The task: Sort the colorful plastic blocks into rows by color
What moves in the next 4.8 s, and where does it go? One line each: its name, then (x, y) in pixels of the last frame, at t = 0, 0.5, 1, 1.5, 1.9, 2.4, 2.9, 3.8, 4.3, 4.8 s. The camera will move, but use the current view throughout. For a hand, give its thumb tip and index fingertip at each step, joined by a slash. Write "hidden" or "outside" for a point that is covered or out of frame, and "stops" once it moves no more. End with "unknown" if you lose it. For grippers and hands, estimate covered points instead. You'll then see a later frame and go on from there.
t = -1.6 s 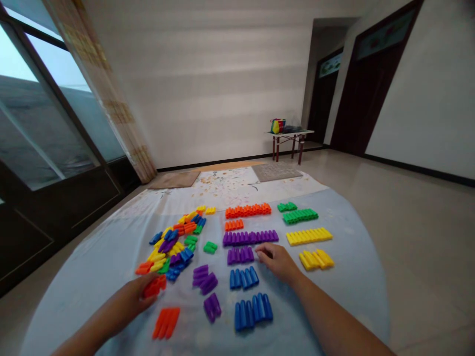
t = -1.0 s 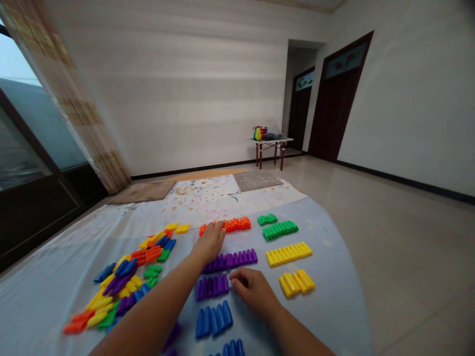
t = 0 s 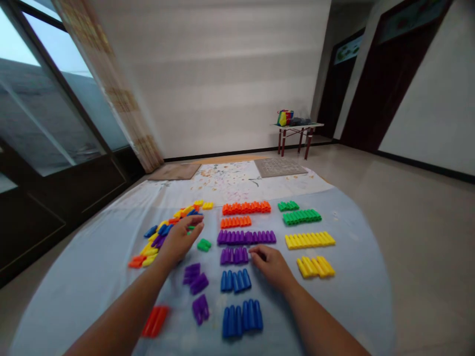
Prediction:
orange plastic blocks: (156, 320) (157, 320) (177, 288) (186, 261) (246, 215) (256, 218) stops
purple plastic block: (191, 273) (191, 273) (191, 273) (191, 273) hidden hidden hidden (192, 271) (195, 274) (200, 264)
left hand: (205, 226)/(204, 221) (157, 332)/(161, 309) (169, 286)/(175, 271) (191, 270)/(186, 251) (247, 221)/(246, 211) (258, 223)/(256, 215) (256, 226)/(253, 213) (189, 282)/(195, 265) (192, 262)/(191, 262) (204, 270)/(202, 253)

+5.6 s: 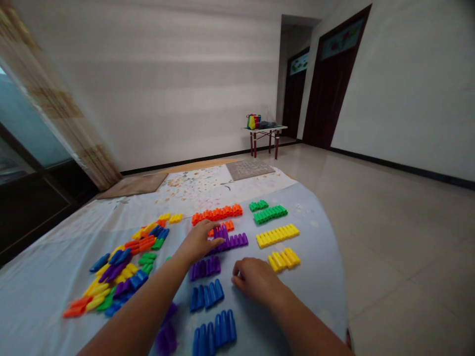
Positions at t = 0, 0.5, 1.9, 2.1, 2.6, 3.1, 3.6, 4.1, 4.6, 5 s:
purple plastic block: (171, 311) hidden (164, 305) (163, 303) (174, 282) (173, 275) (197, 244) (237, 233) hidden hidden
left hand: (223, 239)/(222, 227) (230, 244)/(231, 231) (167, 310)/(171, 303) (155, 296)/(157, 283) (174, 292)/(173, 273) (184, 275)/(173, 278) (203, 251)/(200, 235) (241, 242)/(242, 228) (227, 236)/(224, 222) (164, 297)/(165, 294)
right hand: (236, 278)/(235, 277) (242, 284)/(239, 285) (241, 285)/(240, 287) (241, 285)/(240, 287) (241, 283)/(239, 284) (241, 284)/(239, 284) (241, 281)/(237, 280) (240, 280)/(236, 279) (241, 281)/(237, 281) (242, 281)/(239, 284)

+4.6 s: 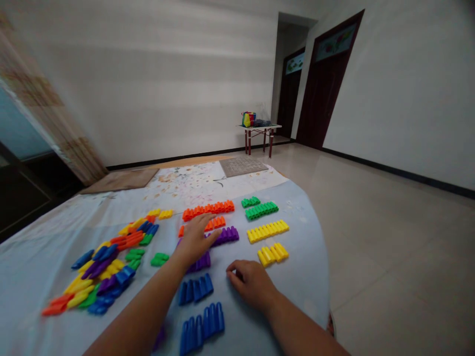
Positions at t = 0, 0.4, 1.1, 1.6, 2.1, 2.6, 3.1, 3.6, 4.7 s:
purple plastic block: (160, 338) (160, 338) (143, 318) (134, 334) (163, 267) (183, 241) stops
green plastic block: (160, 259) (160, 259) (160, 259) (160, 259) (160, 259) (160, 259) (160, 259) (159, 265) (151, 285)
left hand: (218, 231)/(215, 218) (152, 291)/(153, 289) (146, 318)/(140, 330) outside/(144, 321) (161, 277)/(164, 260) (181, 249)/(185, 235) (162, 242)/(163, 234) (156, 274)/(160, 261) (153, 291)/(156, 273)
right hand: (231, 274)/(227, 275) (231, 275)/(229, 277) (225, 277)/(225, 280) (218, 270)/(218, 272) stops

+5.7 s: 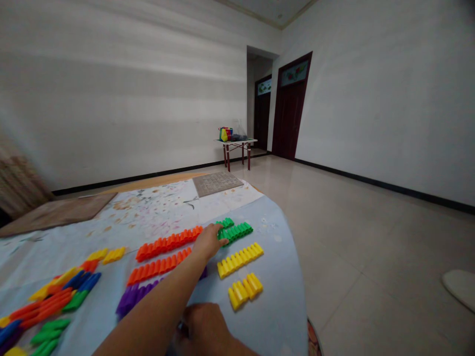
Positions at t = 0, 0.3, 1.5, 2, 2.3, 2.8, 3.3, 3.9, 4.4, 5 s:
green plastic block: hidden hidden outside outside outside (55, 349) (73, 339) outside (108, 352) (115, 334)
left hand: (226, 240)/(224, 228) (229, 240)/(225, 227) outside outside outside outside outside/(67, 354) outside outside outside
right hand: (175, 336)/(173, 332) (176, 335)/(174, 331) (177, 341)/(176, 345) (175, 343)/(176, 346) (176, 342)/(177, 345) (176, 340)/(176, 342) (176, 339)/(176, 341) (176, 342)/(176, 343) outside/(114, 334) outside

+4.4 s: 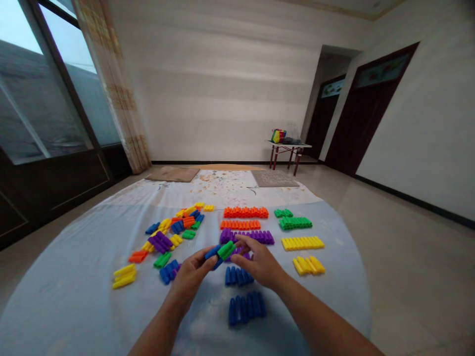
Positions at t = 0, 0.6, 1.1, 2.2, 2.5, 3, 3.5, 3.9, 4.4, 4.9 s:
blue plastic blocks: (214, 257) (188, 249) (195, 250) (269, 265) (275, 280) (273, 300) (271, 301) (267, 303) (273, 305) (273, 305)
green plastic block: (226, 250) (222, 246) hidden (184, 254) stops
left hand: (217, 257)/(219, 248) (188, 248)/(191, 241) (192, 250)/(198, 244) (210, 264)/(211, 257) (212, 266)/(213, 261) (212, 268)/(214, 263) (238, 324)/(241, 291) (237, 329)/(243, 302) (176, 268)/(178, 258) (164, 266)/(168, 257)
right hand: (234, 260)/(234, 240) (217, 251)/(217, 249) (192, 272)/(194, 238) (272, 277)/(264, 256) (277, 295)/(270, 271) (274, 329)/(267, 290) (268, 334)/(255, 290) (262, 333)/(251, 294) (272, 274)/(268, 269) (272, 276)/(268, 276)

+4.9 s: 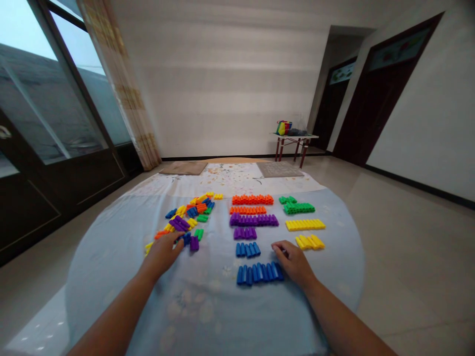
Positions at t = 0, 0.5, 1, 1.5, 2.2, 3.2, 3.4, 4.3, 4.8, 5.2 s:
blue plastic blocks: (276, 270) (276, 270) (276, 270) (276, 270) (276, 270) (274, 267) (266, 263) (268, 266) (268, 266) hidden
blue plastic blocks: (186, 239) (181, 251) (228, 264) (224, 266) (265, 246) (264, 246) stops
purple plastic block: (194, 243) (205, 241) stops
row of blue plastic blocks: (253, 273) (253, 273) (253, 273) (253, 273) (253, 273) (252, 270) (245, 266) stops
left hand: (184, 240)/(186, 235) (183, 256)/(182, 244) (228, 271)/(227, 252) (185, 242)/(188, 239) (184, 242)/(187, 238) (241, 281)/(234, 279) (235, 276)/(229, 275) (232, 249)/(233, 246) (220, 239)/(222, 238) (174, 234)/(179, 234)
right hand: (275, 247)/(271, 249) (275, 247)/(272, 249) (274, 244)/(269, 244) (225, 277)/(216, 261) (264, 254)/(259, 241) (275, 282)/(270, 260) (269, 279)/(265, 258) (269, 252)/(268, 243) (264, 245)/(264, 238) (216, 248)/(215, 238)

